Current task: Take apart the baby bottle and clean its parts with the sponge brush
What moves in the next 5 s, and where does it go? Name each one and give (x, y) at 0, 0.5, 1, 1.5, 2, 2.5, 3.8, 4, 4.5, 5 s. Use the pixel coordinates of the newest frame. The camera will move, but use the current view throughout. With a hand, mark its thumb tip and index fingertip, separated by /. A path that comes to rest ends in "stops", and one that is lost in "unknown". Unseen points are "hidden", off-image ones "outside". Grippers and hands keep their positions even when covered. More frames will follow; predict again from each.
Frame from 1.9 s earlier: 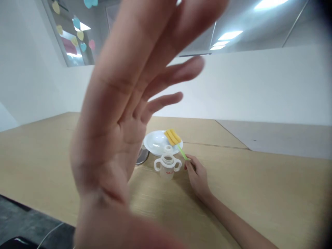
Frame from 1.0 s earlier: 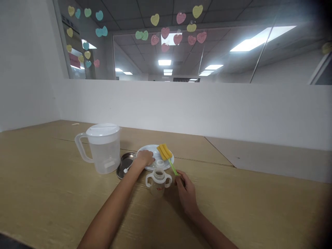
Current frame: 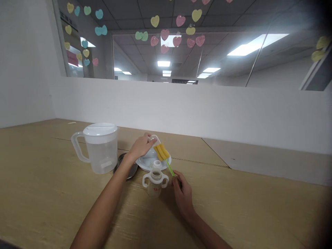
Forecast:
yellow sponge brush with green handle: (165, 159) (165, 163) (166, 159) (169, 158) (168, 159) (165, 160) (167, 160) (167, 160) (166, 162) (160, 164)
clear dome bottle cap: (154, 140) (160, 152) (129, 148) (127, 156) (126, 160) stops
white bottle collar ring: (157, 164) (157, 164) (157, 164) (157, 164) (157, 164) (157, 164) (154, 154) (154, 152) (159, 149) (147, 145)
clear silicone nipple: hidden hidden (147, 155) (147, 155) (149, 151) (152, 146) hidden hidden hidden hidden
left hand: (156, 140)/(152, 139) (164, 152)/(158, 149) (128, 149)/(131, 141) (125, 156)/(128, 152) (151, 165)/(152, 162) (149, 141)/(149, 141) unknown

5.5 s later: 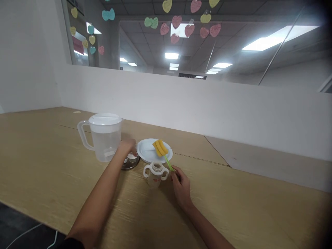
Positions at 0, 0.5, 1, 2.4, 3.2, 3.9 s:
yellow sponge brush with green handle: (164, 155) (164, 155) (168, 154) (165, 156) (190, 161) (176, 163)
baby bottle with white handles: (156, 175) (156, 175) (155, 174) (156, 149) (147, 136) (153, 169)
left hand: (136, 156)/(133, 150) (135, 158)/(135, 151) (153, 180)/(160, 165) (155, 153)/(165, 150) (151, 139)/(157, 138) (157, 172)/(153, 154)
right hand: (172, 171)/(169, 167) (172, 172)/(169, 167) (174, 170)/(171, 167) (176, 171)/(172, 162) (188, 168)/(192, 163) (176, 173)/(178, 167)

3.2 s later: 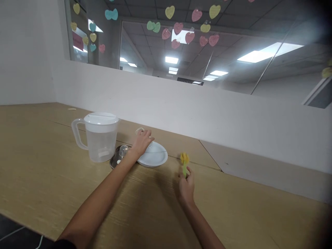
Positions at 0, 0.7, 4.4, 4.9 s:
yellow sponge brush with green handle: (185, 164) (171, 165) (174, 161) (174, 161)
baby bottle with white handles: (143, 138) (147, 171) (148, 179) (148, 179)
bottle straw with white weight: (119, 161) (119, 161) (122, 159) (121, 145)
left hand: (147, 141)/(153, 140) (152, 175)/(148, 156) (124, 157)/(125, 154) (120, 148)/(123, 143)
right hand: (182, 171)/(186, 166) (170, 175)/(172, 170) unknown

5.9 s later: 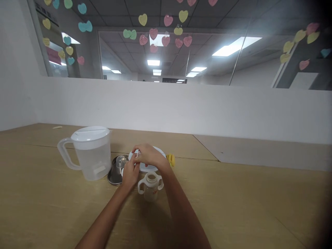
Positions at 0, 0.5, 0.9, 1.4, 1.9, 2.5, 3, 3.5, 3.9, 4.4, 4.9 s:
clear silicone nipple: (136, 154) (136, 153) (136, 153) (141, 157) (142, 160) (140, 160) (140, 160) (141, 159) (139, 157) (140, 156) (144, 155)
thin wire straw brush: (150, 157) (150, 157) (150, 157) (154, 157) (144, 152) (139, 149) (139, 150) (138, 151) stops
right hand: (134, 160)/(132, 154) (135, 160)/(139, 155) (158, 144)/(161, 145) (166, 155)/(164, 153) (148, 148)/(146, 151) (147, 124)/(147, 141) (145, 126)/(146, 142) (138, 132)/(142, 146) (133, 143)/(135, 154) (133, 144)/(137, 154) (138, 130)/(144, 146)

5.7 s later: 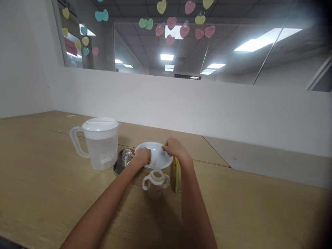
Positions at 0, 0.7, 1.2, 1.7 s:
clear silicone nipple: (155, 148) (161, 143) (166, 151) (169, 153)
bottle straw with white weight: (154, 162) (160, 158) (158, 164) hidden
left hand: (149, 160)/(151, 161) (159, 149)/(159, 154) (162, 158)/(160, 167) (162, 159)/(162, 167)

